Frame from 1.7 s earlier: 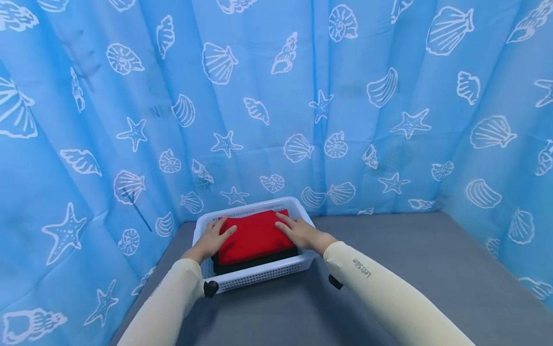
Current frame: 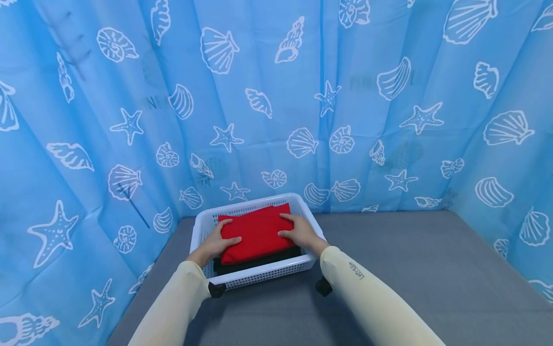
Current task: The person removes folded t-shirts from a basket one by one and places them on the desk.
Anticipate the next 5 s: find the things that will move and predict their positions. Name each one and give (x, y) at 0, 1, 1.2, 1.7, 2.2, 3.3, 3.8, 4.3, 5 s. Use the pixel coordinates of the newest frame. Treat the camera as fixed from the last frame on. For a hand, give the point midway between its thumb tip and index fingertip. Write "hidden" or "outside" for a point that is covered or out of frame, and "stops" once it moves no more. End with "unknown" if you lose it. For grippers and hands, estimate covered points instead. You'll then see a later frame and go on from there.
red folded t-shirt: (256, 233) (255, 233) (254, 231) (252, 230) (251, 229) (256, 229) (268, 227) (295, 219) (351, 212)
left hand: (241, 230) (241, 230) (241, 229) (239, 226) (235, 222) (238, 218) (248, 215) (272, 208) (322, 203)
right hand: (285, 224) (284, 224) (285, 222) (285, 220) (285, 217) (294, 214) (306, 210) (333, 205) (389, 203)

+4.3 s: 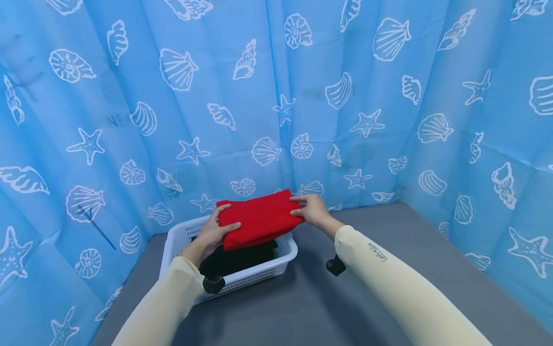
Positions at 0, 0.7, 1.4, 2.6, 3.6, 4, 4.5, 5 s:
red folded t-shirt: (258, 219) (307, 209) (346, 212) (349, 228) stops
left hand: (241, 214) (287, 204) (325, 208) (332, 227) (283, 189) (220, 208) (200, 231) (206, 245)
right hand: (297, 205) (345, 199) (385, 205) (387, 229) (327, 200) (285, 209) (262, 222) (263, 234)

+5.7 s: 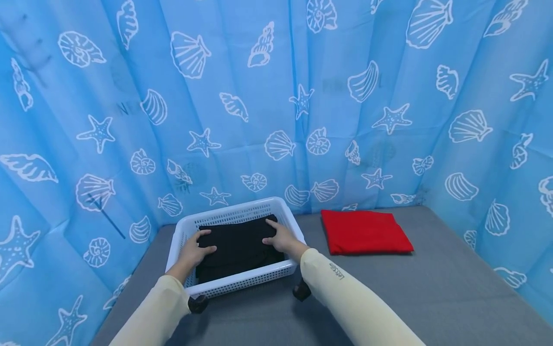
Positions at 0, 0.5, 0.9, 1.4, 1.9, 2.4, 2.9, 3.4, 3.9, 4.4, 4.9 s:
black folded t-shirt: (239, 246) (239, 243) (238, 243) (237, 241) (238, 237) (244, 235) (251, 234) (267, 233) (298, 233) (351, 241) (395, 256)
left hand: (217, 239) (215, 235) (215, 234) (215, 232) (213, 226) (217, 223) (222, 218) (237, 217) (264, 215) (308, 226) (348, 242)
right hand: (270, 230) (269, 225) (270, 224) (270, 221) (276, 213) (284, 212) (293, 207) (314, 204) (348, 205) (398, 214) (441, 229)

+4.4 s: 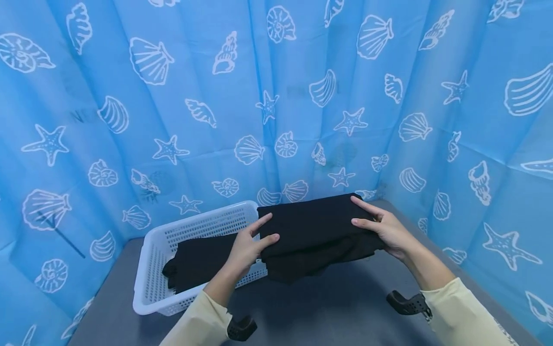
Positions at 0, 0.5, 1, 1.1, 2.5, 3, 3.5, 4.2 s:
black folded t-shirt: (318, 234) (356, 244) (377, 250) (379, 251) (394, 265) stops
left hand: (280, 224) (316, 236) (342, 246) (343, 247) (366, 261) (364, 264) (351, 264) (281, 226)
right hand: (358, 207) (394, 217) (417, 222) (418, 223) unknown

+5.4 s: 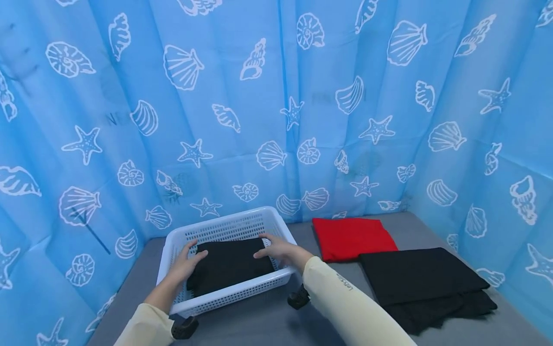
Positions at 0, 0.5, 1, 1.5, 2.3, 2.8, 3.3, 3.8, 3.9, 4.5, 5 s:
black folded t-shirt: (232, 264) (233, 264) (235, 265) (236, 264) (236, 260) (234, 254) (239, 251) (258, 253) (263, 254) (294, 257) (321, 261)
left hand: (207, 245) (213, 259) (217, 263) (219, 265) (217, 261) (212, 253) (212, 246) (228, 246) (232, 246) (264, 248) (291, 253)
right hand: (263, 245) (264, 251) (264, 254) (261, 254) (261, 250) (261, 243) (267, 234) (289, 235) (293, 236) (324, 241) (352, 244)

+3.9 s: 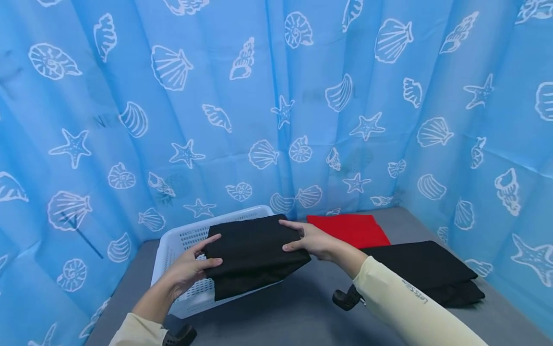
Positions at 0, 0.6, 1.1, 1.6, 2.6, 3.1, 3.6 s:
black folded t-shirt: (256, 253) (286, 255) (313, 258) (338, 270) (354, 293) (349, 298) (348, 297)
left hand: (226, 246) (258, 247) (284, 251) (306, 260) (323, 280) (316, 286) (314, 290)
right hand: (286, 234) (317, 238) (344, 240) (372, 255) (385, 278) (376, 282) (377, 286)

